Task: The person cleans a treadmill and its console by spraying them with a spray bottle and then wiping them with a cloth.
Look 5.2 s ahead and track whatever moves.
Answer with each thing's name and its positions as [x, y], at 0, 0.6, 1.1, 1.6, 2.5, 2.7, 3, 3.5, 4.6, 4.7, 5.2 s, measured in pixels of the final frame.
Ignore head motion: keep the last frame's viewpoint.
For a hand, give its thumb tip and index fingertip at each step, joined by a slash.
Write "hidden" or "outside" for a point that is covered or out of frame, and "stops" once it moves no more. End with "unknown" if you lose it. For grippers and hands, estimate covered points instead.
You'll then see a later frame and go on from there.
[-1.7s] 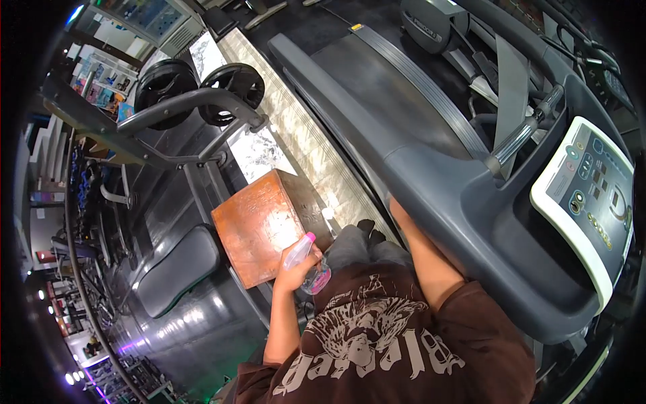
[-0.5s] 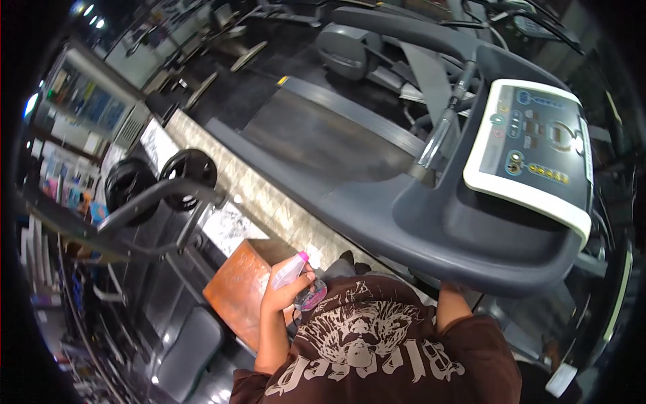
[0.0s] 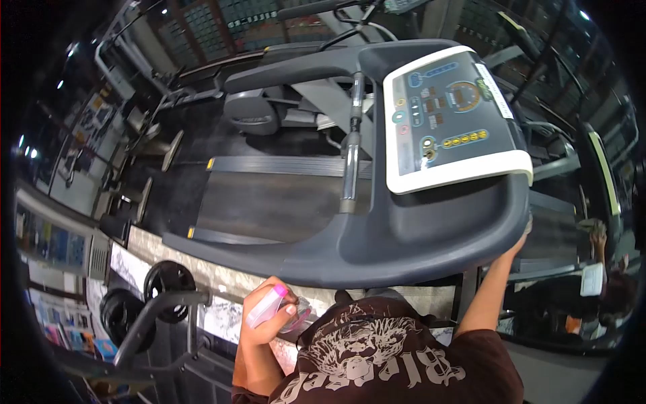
clear spray bottle with pink nozzle: [283, 312] [352, 270] [425, 265] [438, 245] [515, 290] [514, 280] [509, 273] [506, 276] [499, 280] stops
gray-beige cloth: [528, 224] [517, 199] [528, 180] [513, 217] [528, 203] [523, 216] [531, 201] [531, 197] [535, 194] [528, 214] [527, 209]
left hand: [294, 309]/[291, 301] [366, 274]/[357, 265] [430, 269]/[416, 262] [450, 254]/[430, 247] [522, 286]/[513, 285] [521, 273]/[515, 270] [515, 266]/[512, 262] [508, 266]/[506, 263] [501, 271]/[502, 270] stops
right hand: [522, 215]/[519, 207] [519, 240]/[522, 220] [535, 201]/[540, 192] [521, 241]/[525, 240] [536, 219]/[536, 216] [531, 239]/[529, 238] [537, 212]/[539, 209] [538, 210]/[539, 209] [537, 210]/[540, 203] [535, 234]/[534, 231] [534, 224]/[534, 221]

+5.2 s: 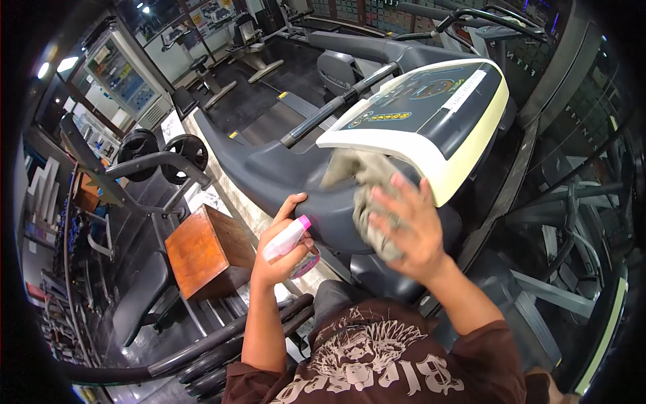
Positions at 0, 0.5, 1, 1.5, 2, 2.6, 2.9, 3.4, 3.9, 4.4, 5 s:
gray-beige cloth: [371, 198] [446, 138] [452, 143] [453, 145] [482, 75] [481, 110] [500, 76] [494, 108] [507, 85] [506, 97] [506, 92]
right hand: [383, 236]/[374, 224] [450, 161]/[452, 134] [465, 169]/[459, 148] [453, 182]/[446, 158] [484, 74]/[493, 69] [483, 117]/[480, 99] [501, 82]/[498, 72] [491, 104]/[490, 93] [497, 78]/[510, 80] [496, 87]/[503, 86] [498, 85]/[507, 86]

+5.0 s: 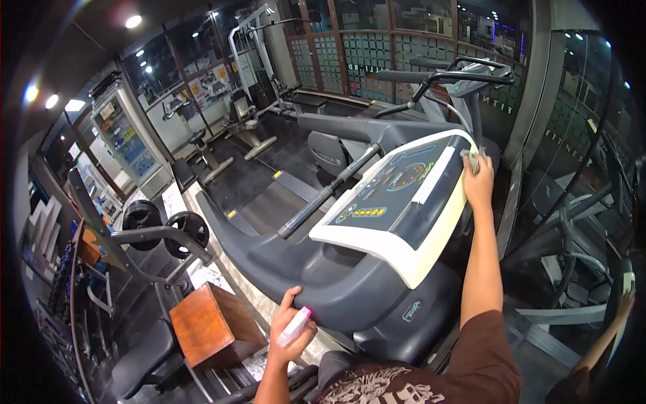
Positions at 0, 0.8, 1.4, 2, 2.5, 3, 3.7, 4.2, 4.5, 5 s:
clear spray bottle with pink nozzle: [298, 328] [302, 334] [305, 341] [290, 363] [281, 371] [283, 369] [284, 372] [281, 373] [274, 376] [269, 378]
gray-beige cloth: [472, 163] [401, 310] [371, 325] [371, 329] [375, 330] [373, 325] [373, 330] [358, 320] [371, 326] [306, 318]
left hand: [312, 324]/[310, 323] [309, 326]/[307, 325] [312, 330]/[311, 321] [292, 354]/[289, 332] [284, 360]/[281, 341] [285, 359]/[282, 342] [286, 361]/[283, 345] [282, 363]/[278, 347] [273, 366]/[271, 350] [266, 367]/[264, 352]
right hand: [464, 159]/[473, 156] [389, 323]/[394, 305] [363, 338]/[353, 326] [369, 342]/[353, 336] [375, 344]/[360, 338] [373, 343]/[358, 333] [372, 343]/[359, 337] [363, 340]/[351, 334] [370, 340]/[358, 336] [285, 331]/[282, 318]

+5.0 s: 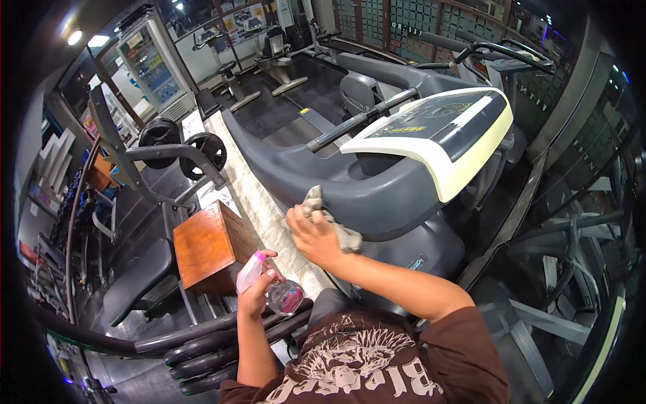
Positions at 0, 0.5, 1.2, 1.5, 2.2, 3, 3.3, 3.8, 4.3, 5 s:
clear spray bottle with pink nozzle: [273, 286] [254, 289] [247, 293] [252, 275] [249, 216] [202, 154] [198, 151] [208, 149] [210, 122] [194, 108]
gray-beige cloth: [327, 221] [366, 260] [321, 233] [289, 256] [335, 169] [333, 140] [273, 128] [265, 136] [256, 122] [227, 111]
left hand: [273, 271]/[274, 255] [250, 274]/[252, 262] [243, 278]/[245, 271] [249, 261]/[248, 257] [249, 205]/[250, 205] [206, 146]/[207, 146] [203, 145]/[204, 144] [214, 144]/[215, 143] [217, 118]/[217, 119] [199, 105]/[199, 104]
right hand: [302, 233]/[301, 218] [368, 269]/[363, 259] [345, 216]/[331, 212] [296, 241]/[286, 244] [335, 190]/[330, 145] [340, 128]/[353, 116] [273, 131]/[280, 118] [263, 137]/[271, 130] [253, 124]/[260, 118] [226, 109]/[233, 108]

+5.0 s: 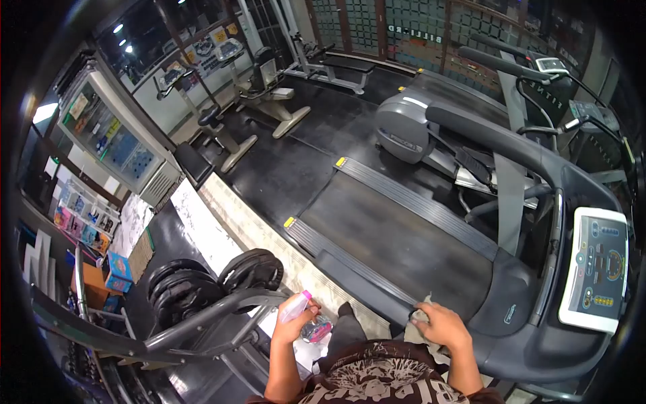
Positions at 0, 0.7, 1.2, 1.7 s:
clear spray bottle with pink nozzle: [308, 320] [245, 272] [246, 209] [230, 161]
gray-beige cloth: [421, 323] [357, 283] [353, 276] [372, 264]
left hand: [317, 310]/[314, 305] [252, 263]/[250, 258] [253, 203]/[254, 201] [237, 157]/[237, 156]
right hand: [419, 321]/[422, 307] [349, 278]/[356, 267] [344, 275]/[352, 265] [381, 246]/[387, 251]

